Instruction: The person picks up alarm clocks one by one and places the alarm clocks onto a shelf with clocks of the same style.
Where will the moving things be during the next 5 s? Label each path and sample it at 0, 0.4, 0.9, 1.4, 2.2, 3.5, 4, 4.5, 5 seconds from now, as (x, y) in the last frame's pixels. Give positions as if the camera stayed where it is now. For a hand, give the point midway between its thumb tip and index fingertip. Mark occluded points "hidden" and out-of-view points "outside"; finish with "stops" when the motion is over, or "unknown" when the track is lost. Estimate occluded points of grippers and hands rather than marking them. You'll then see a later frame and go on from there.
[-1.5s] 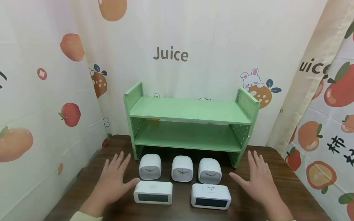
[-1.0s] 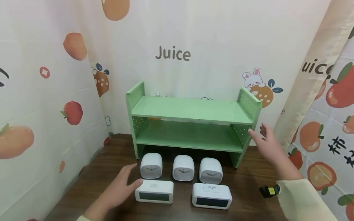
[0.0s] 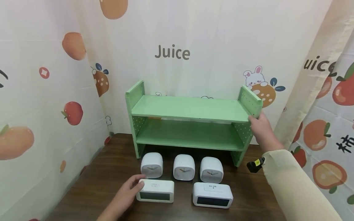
white rectangular digital clock: (155, 191) (155, 191) (156, 191) (156, 190) (156, 187) (184, 128) (193, 107) (197, 99) (208, 102)
left hand: (144, 179) (147, 180) (148, 180) (149, 180) (149, 178) (176, 117) (186, 97) (190, 91) (202, 92)

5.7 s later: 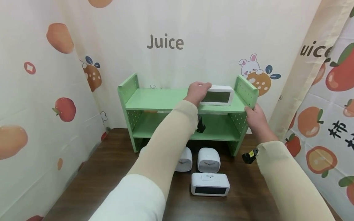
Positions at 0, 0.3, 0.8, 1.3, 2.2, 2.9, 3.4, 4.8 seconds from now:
left hand: (210, 84) (211, 85) (211, 85) (203, 78) (197, 109) (184, 155) (189, 166) (203, 182)

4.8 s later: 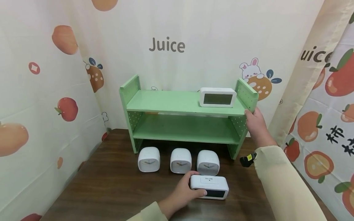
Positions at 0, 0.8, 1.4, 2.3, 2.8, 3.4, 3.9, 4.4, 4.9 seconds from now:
white digital clock with black label: (209, 187) (210, 187) (210, 188) (210, 187) (206, 187) (197, 177) (184, 162) (175, 152) (166, 130)
left hand: (202, 184) (205, 183) (204, 184) (203, 182) (199, 181) (191, 170) (179, 156) (169, 145) (160, 123)

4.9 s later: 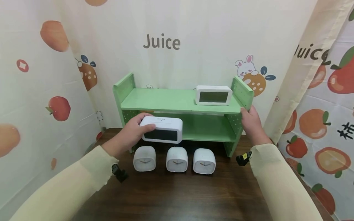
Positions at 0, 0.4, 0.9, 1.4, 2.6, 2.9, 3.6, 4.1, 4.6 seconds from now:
white digital clock with black label: (161, 130) (156, 110) (155, 93) (156, 86) (155, 91) stops
left hand: (155, 122) (150, 102) (149, 86) (150, 78) (150, 83) (151, 85) (152, 85) (151, 83) (145, 74)

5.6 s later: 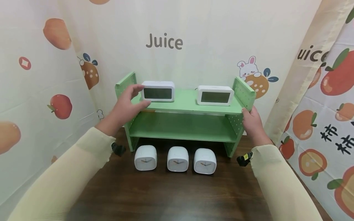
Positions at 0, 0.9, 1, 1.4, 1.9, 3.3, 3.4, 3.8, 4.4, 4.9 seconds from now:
white rounded analog clock: (145, 158) (145, 158) (145, 158) (145, 158) (145, 158) (146, 157) (146, 157) (146, 156) (142, 153) (140, 141)
left hand: (146, 93) (143, 125) (142, 129) (141, 139) (140, 146) (145, 155) (145, 155) (146, 155) (142, 151) (139, 138)

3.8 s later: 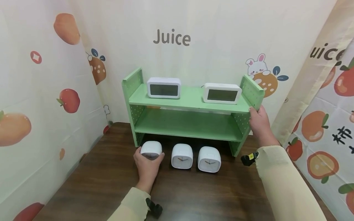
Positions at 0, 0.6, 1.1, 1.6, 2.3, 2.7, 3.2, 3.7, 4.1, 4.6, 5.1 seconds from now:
white rounded analog clock: (151, 153) (147, 149) (145, 137) (144, 126) (150, 117) stops
left hand: (150, 151) (147, 147) (145, 135) (143, 124) (149, 113) (149, 114) (151, 115) (149, 115) (139, 111) (124, 96) (131, 93)
right hand: (253, 102) (253, 102) (254, 102) (255, 102) (255, 102) (254, 102) (254, 102) (254, 102) (255, 102) (257, 109) (246, 134)

